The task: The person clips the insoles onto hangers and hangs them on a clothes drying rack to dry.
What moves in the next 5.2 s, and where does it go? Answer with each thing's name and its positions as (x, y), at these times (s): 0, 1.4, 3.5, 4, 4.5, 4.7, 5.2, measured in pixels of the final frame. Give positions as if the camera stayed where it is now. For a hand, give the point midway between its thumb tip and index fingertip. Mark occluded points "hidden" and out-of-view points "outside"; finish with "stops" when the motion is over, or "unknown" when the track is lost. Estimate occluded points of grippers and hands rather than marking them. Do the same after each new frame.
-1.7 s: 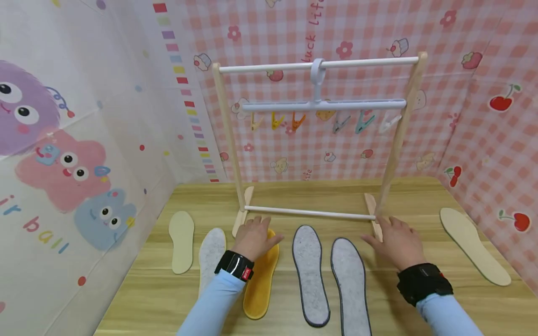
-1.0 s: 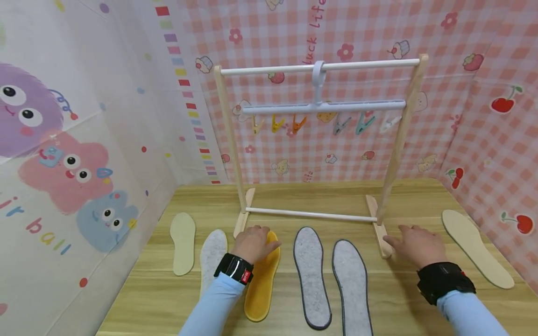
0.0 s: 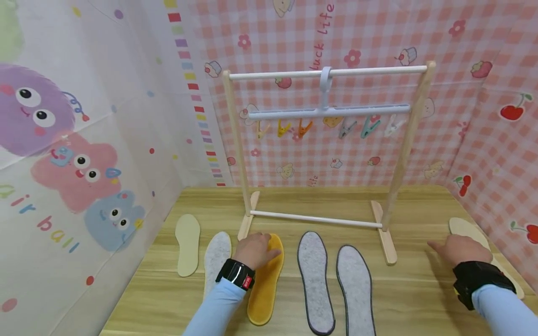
large beige insole: (483, 245) (466, 232) hidden hidden (443, 241) (438, 243) (424, 241)
right hand: (427, 243) (458, 240) unknown

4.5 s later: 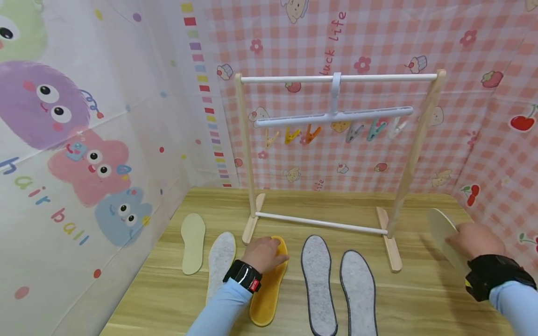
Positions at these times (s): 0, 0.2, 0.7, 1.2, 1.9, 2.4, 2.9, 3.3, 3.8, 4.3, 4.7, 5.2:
large beige insole: (451, 249) (445, 251) (431, 248) (413, 246) (379, 240) (365, 241) (356, 236) (343, 230) (332, 226) (325, 224) (321, 222) (315, 216)
left hand: (280, 250) (281, 250) (281, 249) (281, 247) (279, 235) (277, 222) (273, 200) (270, 183) (268, 164) (267, 146) (271, 142) (273, 141)
right hand: (443, 237) (436, 235) (419, 231) (404, 228) (375, 222) (362, 223) (353, 220) (340, 215) (329, 212) (321, 209) (317, 208) (312, 205)

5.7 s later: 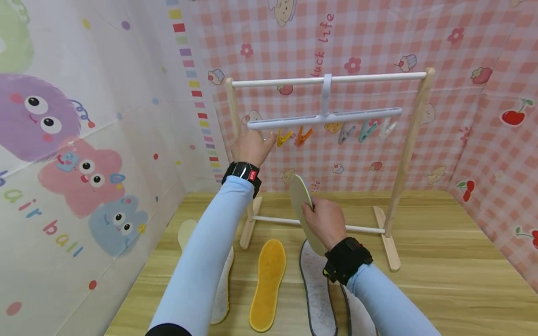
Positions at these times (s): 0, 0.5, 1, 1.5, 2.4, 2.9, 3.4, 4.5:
large beige insole: (303, 215) (292, 203) (284, 187) (277, 179) (272, 196) (265, 187) stops
left hand: (268, 140) (267, 142) (268, 144) (266, 145) (268, 147) (267, 147) (265, 151) (266, 192)
right hand: (301, 204) (293, 200) (288, 195) (283, 186) (273, 192) (282, 193) (303, 201) (334, 214)

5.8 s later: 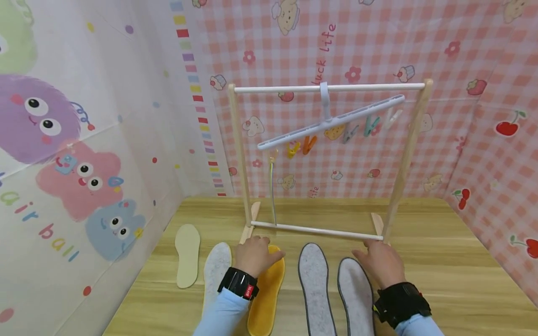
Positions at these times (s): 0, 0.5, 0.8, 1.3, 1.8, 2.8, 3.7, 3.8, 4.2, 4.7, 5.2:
gray felt insole with dark edging: (357, 302) (357, 302) (357, 302) (357, 302) (357, 302) (357, 302) (366, 298) (366, 298) (370, 299) (373, 294) (380, 294)
left hand: (275, 245) (278, 262) (279, 267) (281, 270) stops
right hand: (353, 245) (356, 269) (354, 279) (350, 279) (349, 280) (351, 276) (354, 269) (354, 268) (356, 267) (357, 257) (356, 247)

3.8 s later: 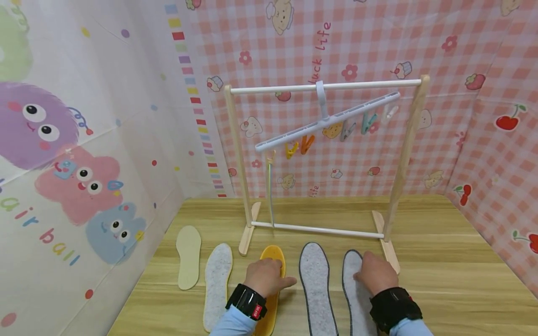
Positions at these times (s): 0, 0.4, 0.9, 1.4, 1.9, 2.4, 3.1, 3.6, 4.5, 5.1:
gray felt insole with dark edging: (357, 298) (359, 297) (361, 292) (361, 286) (357, 279) (355, 269) (352, 251) (348, 236) (336, 224) (328, 217)
left hand: (285, 274) (285, 274) (285, 274) (285, 273) (284, 271) (284, 268) (284, 260) (283, 252) (287, 215) (289, 181)
right hand: (355, 267) (357, 266) (358, 255) (356, 245) (355, 237) (353, 230) (352, 217) (350, 212) (339, 203) (331, 198)

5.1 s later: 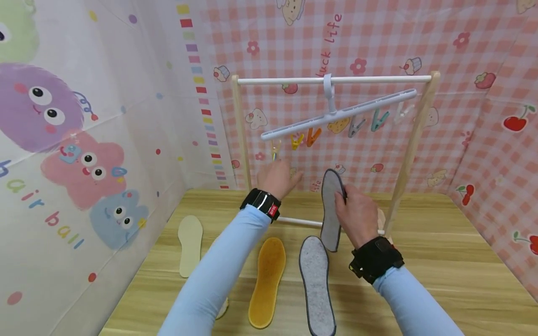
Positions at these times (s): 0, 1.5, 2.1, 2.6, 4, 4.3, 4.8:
gray felt insole with dark edging: (331, 211) (321, 197) (317, 187) (310, 174) (299, 191) (301, 182) (301, 182)
left hand: (292, 174) (298, 142) (295, 145) (295, 146) (297, 145) (295, 150) (292, 164)
right hand: (334, 193) (322, 179) (316, 178) (312, 178) (299, 183) (307, 192) (328, 213)

